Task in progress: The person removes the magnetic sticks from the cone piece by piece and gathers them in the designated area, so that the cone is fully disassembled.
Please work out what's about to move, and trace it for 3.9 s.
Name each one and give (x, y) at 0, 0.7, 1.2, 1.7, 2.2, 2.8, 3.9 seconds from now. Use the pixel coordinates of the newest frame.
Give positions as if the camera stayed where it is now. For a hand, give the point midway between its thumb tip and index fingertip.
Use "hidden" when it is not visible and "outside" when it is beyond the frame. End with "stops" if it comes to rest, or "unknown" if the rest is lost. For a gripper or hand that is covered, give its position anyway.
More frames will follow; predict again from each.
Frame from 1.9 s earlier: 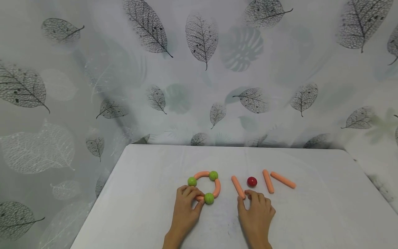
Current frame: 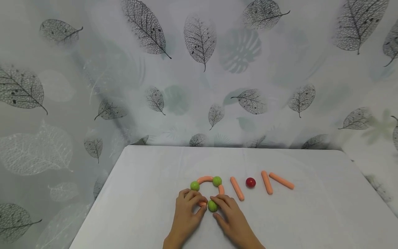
green magnetic ball: (213, 205) (215, 208) (216, 208) (217, 209) stops
left hand: (209, 206) (207, 204) (199, 197) (195, 195) (193, 191) stops

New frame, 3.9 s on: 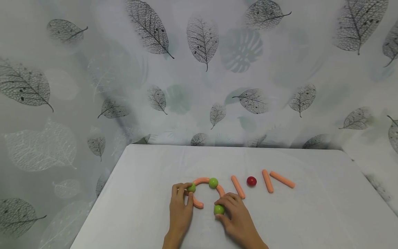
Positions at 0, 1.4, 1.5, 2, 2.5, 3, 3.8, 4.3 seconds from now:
green magnetic ball: (219, 210) (254, 189) (255, 190) (256, 192) (256, 190) stops
green magnetic ball: (192, 187) (192, 188) (192, 189) (191, 193) (189, 198) (189, 202) (190, 207) (190, 215)
green magnetic ball: (213, 183) (213, 182) (213, 183) (212, 184) (211, 185) (207, 189) (205, 192) (206, 193)
curved peach magnetic stick: (195, 202) (196, 203) (197, 203) (197, 206) (198, 211) (199, 216) (201, 222) (202, 225)
curved peach magnetic stick: (201, 181) (202, 180) (202, 180) (200, 183) (199, 186) (196, 191) (195, 196) (196, 198)
left hand: (194, 190) (196, 189) (196, 189) (195, 191) (196, 194) (198, 197) (201, 197) (198, 193)
right hand: (216, 212) (253, 186) (255, 187) (257, 190) (258, 190) (258, 190) (251, 190) (230, 201)

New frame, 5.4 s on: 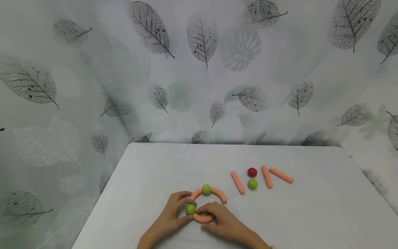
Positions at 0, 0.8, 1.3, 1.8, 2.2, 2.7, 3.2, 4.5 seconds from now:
green magnetic ball: (190, 209) (189, 208) (181, 200) (177, 202) (177, 202) (179, 203) (182, 207) (195, 211)
green magnetic ball: (206, 190) (203, 188) (190, 179) (181, 179) (180, 179) (182, 179) (183, 183) (177, 194)
curved peach magnetic stick: (202, 219) (203, 223) (206, 222) (210, 210) (211, 201) (218, 197) (217, 196) (215, 191)
curved peach magnetic stick: (196, 194) (193, 193) (182, 186) (174, 186) (174, 187) (176, 188) (177, 193) (182, 208)
curved peach magnetic stick: (221, 194) (218, 191) (202, 178) (193, 175) (192, 175) (194, 175) (194, 177) (183, 182)
left hand: (197, 212) (194, 209) (187, 201) (183, 201) (183, 202) (177, 199) (180, 200) (187, 211)
right hand: (200, 220) (200, 221) (201, 220) (207, 207) (211, 202) (218, 201) (219, 198) (219, 196)

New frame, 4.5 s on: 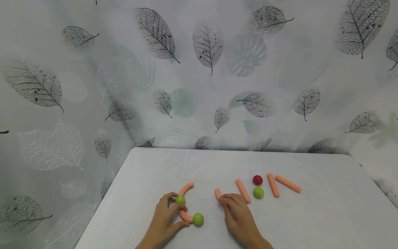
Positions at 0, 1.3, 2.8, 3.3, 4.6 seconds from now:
green magnetic ball: (198, 219) (206, 223) (206, 197) (211, 193) (213, 193)
green magnetic ball: (180, 201) (185, 206) (185, 205) (185, 205) (178, 213)
curved peach magnetic stick: (185, 216) (192, 221) (192, 221) (192, 221) (189, 218)
curved peach magnetic stick: (186, 188) (188, 192) (189, 191) (189, 191) (175, 195)
right hand: (223, 204) (206, 226) (207, 198) (211, 195) (195, 215)

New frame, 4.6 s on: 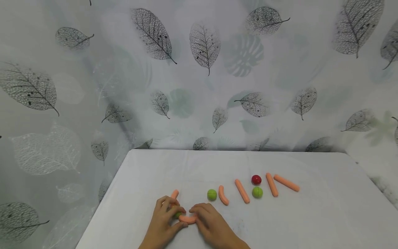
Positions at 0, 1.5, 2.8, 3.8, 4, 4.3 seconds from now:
green magnetic ball: (177, 214) (177, 210) (173, 212) (166, 207) (164, 205) (163, 204)
curved peach magnetic stick: (188, 220) (190, 219) (201, 201) (196, 201) stops
left hand: (189, 220) (182, 211) (180, 210) (169, 205) (168, 203) (167, 201)
right hand: (194, 216) (194, 222) (202, 206) (198, 209) (196, 209) (199, 206)

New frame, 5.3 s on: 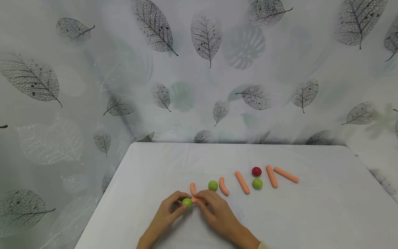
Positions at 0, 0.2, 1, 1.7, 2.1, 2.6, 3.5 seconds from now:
green magnetic ball: (187, 203) (195, 205) (212, 203) (204, 195) (191, 187) (188, 186) (184, 186)
curved peach magnetic stick: (198, 201) (206, 203) (227, 205) (230, 204) (254, 186) (310, 172) (322, 185)
left hand: (191, 202) (199, 205) (217, 204) (209, 197) (195, 188) (191, 186) (187, 186)
right hand: (198, 201) (202, 203) (219, 203) (225, 200) (249, 182) (308, 167) (322, 181)

